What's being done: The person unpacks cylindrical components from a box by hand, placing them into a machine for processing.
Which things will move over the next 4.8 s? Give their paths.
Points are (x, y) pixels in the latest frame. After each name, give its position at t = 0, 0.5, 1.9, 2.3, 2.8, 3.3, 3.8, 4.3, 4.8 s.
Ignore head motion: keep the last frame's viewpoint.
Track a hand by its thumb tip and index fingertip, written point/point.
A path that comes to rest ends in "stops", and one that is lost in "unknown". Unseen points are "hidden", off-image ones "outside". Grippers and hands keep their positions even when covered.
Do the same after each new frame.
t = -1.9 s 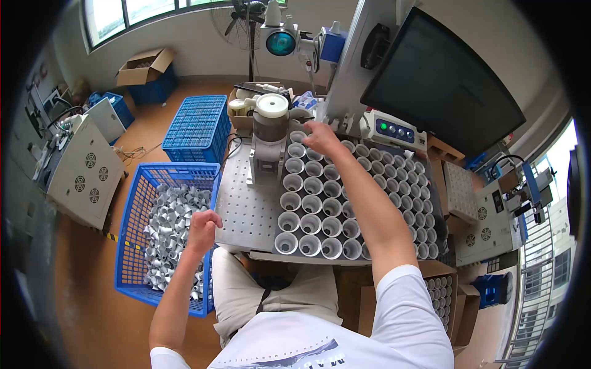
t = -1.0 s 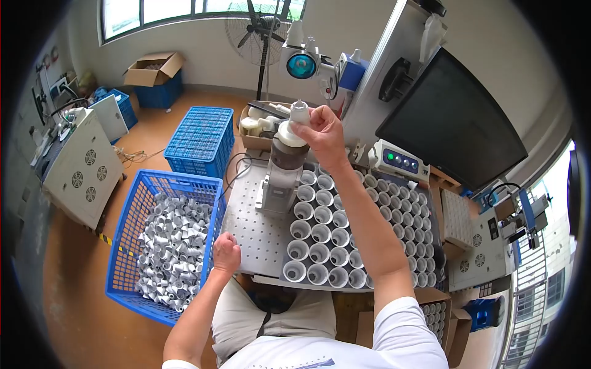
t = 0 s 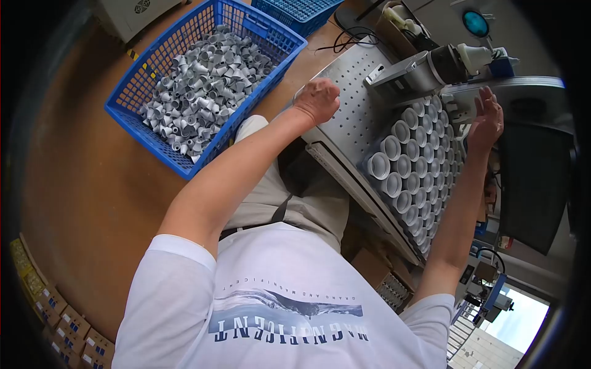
white conical plastic housing: hidden hidden (435, 103) (435, 101) (436, 101) (450, 113) (451, 114) (452, 114) (488, 60)
left hand: (334, 97)/(332, 93) (326, 101)/(326, 97) (328, 101)/(328, 97) (331, 99)/(329, 96) (327, 99)/(328, 96) (325, 100)/(326, 98) (380, 25)/(383, 33) (430, 7)/(430, 15) (492, 32)/(492, 44)
right hand: (493, 100)/(489, 94) (464, 126)/(460, 130) (437, 104)/(442, 101) (432, 99)/(439, 96) (435, 100)/(442, 97) (464, 113)/(463, 116) (463, 119)/(461, 120) (462, 119)/(462, 121) (495, 68)/(500, 82)

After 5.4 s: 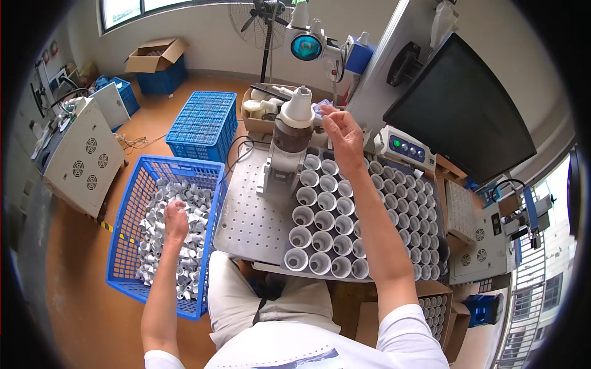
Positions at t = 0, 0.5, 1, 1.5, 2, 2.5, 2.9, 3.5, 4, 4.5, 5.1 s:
white conical plastic housing: hidden (345, 158) (353, 149) (366, 155) (364, 155) (364, 156) (363, 156) (364, 156) (346, 95) (292, 106) (292, 107)
left hand: (178, 212)/(182, 205) (228, 219)/(226, 218) (231, 221)/(228, 222) (228, 222)/(224, 220) (228, 221)/(224, 221) (228, 221)/(224, 221) (228, 221)/(224, 221) (215, 206)/(215, 207) (294, 87)/(302, 96) (190, 193)/(188, 186) (231, 227)/(227, 226)
right hand: (326, 120)/(327, 121) (346, 160)/(353, 148) (352, 151)/(361, 142) (378, 152)/(374, 154) (376, 151)/(373, 153) (375, 152)/(372, 153) (374, 152)/(372, 153) (374, 152)/(372, 153) (351, 99)/(362, 100) (310, 116)/(317, 119) (364, 150)/(373, 143)

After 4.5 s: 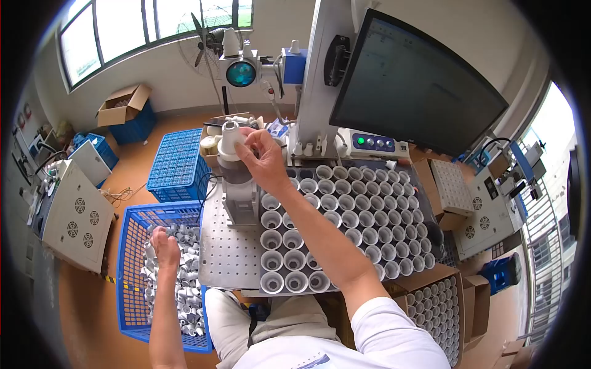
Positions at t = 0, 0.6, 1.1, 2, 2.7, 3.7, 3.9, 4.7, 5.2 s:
white conical plastic housing: (231, 138) (234, 138) (234, 138) (234, 138) (234, 138) (237, 137) (217, 138) hidden hidden
white conical plastic housing: hidden (323, 161) (327, 167) (326, 170) (327, 172) (309, 143) (254, 124) (233, 137) (233, 137)
left hand: (168, 238)/(164, 232) (212, 261)/(210, 261) (214, 260)/(211, 261) (214, 261)/(210, 262) (213, 261)/(210, 261) (221, 122)/(224, 128) (203, 122)/(214, 130) (206, 257)/(203, 256) (208, 258)/(204, 257)
right hand: (239, 148)/(249, 147) (319, 159)/(329, 149) (324, 168)/(333, 165) (327, 166)/(333, 170) (327, 168)/(333, 172) (309, 138)/(316, 141) (250, 119)/(264, 123) (317, 170)/(325, 159) (322, 189)/(324, 173)

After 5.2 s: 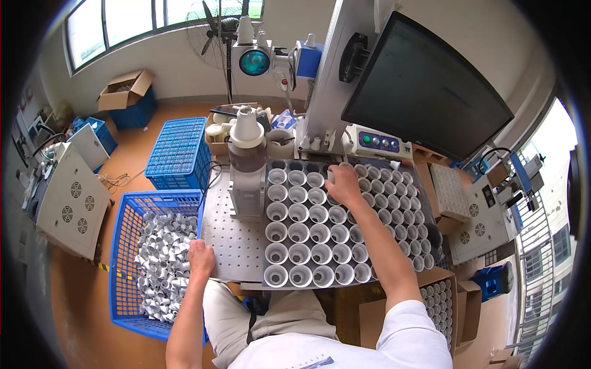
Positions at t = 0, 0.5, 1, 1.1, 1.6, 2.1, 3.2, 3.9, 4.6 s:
white conical plastic housing: (247, 124) (247, 124) (247, 124) (247, 124) (247, 124) (247, 124) (247, 124) (161, 178) hidden
white conical plastic housing: (333, 179) (339, 173) (327, 162) (327, 162) (328, 163) (327, 164) (326, 109) (247, 121) (246, 124)
left hand: (208, 248)/(204, 247) (207, 247)/(203, 247) (208, 247)/(203, 246) (209, 247)/(204, 245) (208, 248)/(204, 247) (208, 248)/(204, 246) (201, 91)/(209, 90) (149, 164)/(156, 173) (210, 241)/(208, 241)
right hand: (329, 183)/(331, 168) (341, 175)/(339, 163) (323, 163)/(335, 167) (324, 162)/(336, 167) (325, 162)/(337, 168) (325, 162)/(336, 168) (328, 102)/(337, 115) (241, 124)/(260, 132) (271, 177)/(280, 165)

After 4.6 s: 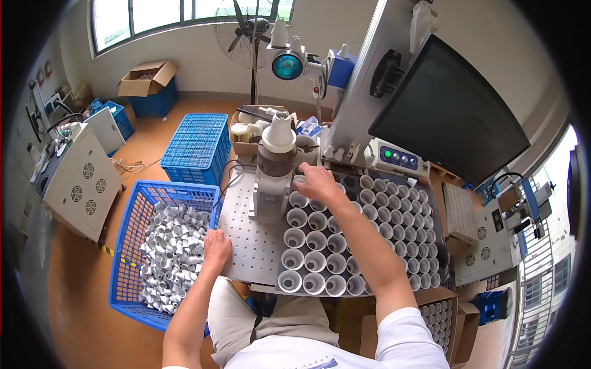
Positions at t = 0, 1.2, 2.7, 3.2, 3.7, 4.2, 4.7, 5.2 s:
white conical plastic housing: (280, 129) (280, 129) (280, 129) (280, 129) (237, 129) hidden hidden hidden
white conical plastic housing: (300, 182) (344, 170) (342, 170) (342, 166) (282, 127) (278, 129) stops
white conical plastic housing: (319, 186) (319, 186) (319, 186) (319, 186) (319, 186) (319, 186) (327, 168) (347, 171)
left hand: (225, 239)/(222, 239) (223, 241)/(220, 239) (223, 239)/(219, 238) (214, 207)/(215, 207) (231, 106)/(236, 125) (226, 241)/(222, 240) stops
right hand: (295, 183)/(305, 172) (343, 174)/(352, 174) (342, 168)/(349, 175) (342, 165)/(349, 171) (283, 130)/(302, 136) (313, 147)/(318, 146) (330, 163)/(336, 159) (345, 173)/(353, 173)

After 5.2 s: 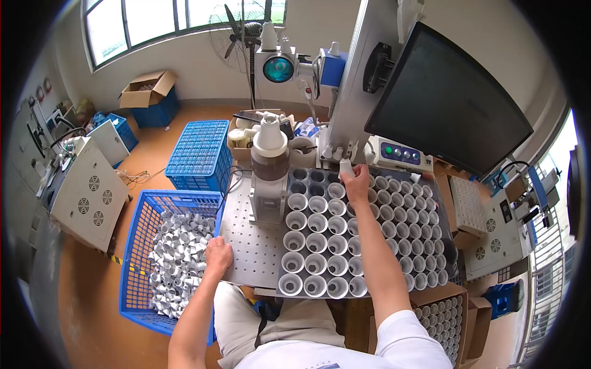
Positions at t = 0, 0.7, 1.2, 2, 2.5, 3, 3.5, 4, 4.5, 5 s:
white conical plastic housing: (270, 132) (270, 132) (270, 132) (270, 132) (270, 132) (170, 183) hidden hidden hidden hidden
white conical plastic housing: (346, 170) (346, 169) (345, 171) (345, 170) (339, 137) (269, 132) stops
white conical plastic housing: (336, 190) (336, 190) (336, 190) (336, 190) (336, 190) (336, 190) (335, 189) (340, 175) stops
left hand: (225, 245)/(221, 244) (227, 245)/(222, 244) (226, 245)/(221, 244) (225, 245)/(221, 244) (241, 119)/(247, 123) (180, 181)/(178, 178) (226, 245)/(223, 245) stops
right hand: (344, 172)/(352, 172) (345, 170)/(353, 175) (345, 169)/(353, 175) (345, 169)/(353, 175) (340, 135)/(348, 141) (263, 140)/(284, 145) (327, 196)/(335, 183) (339, 179)/(348, 177) stops

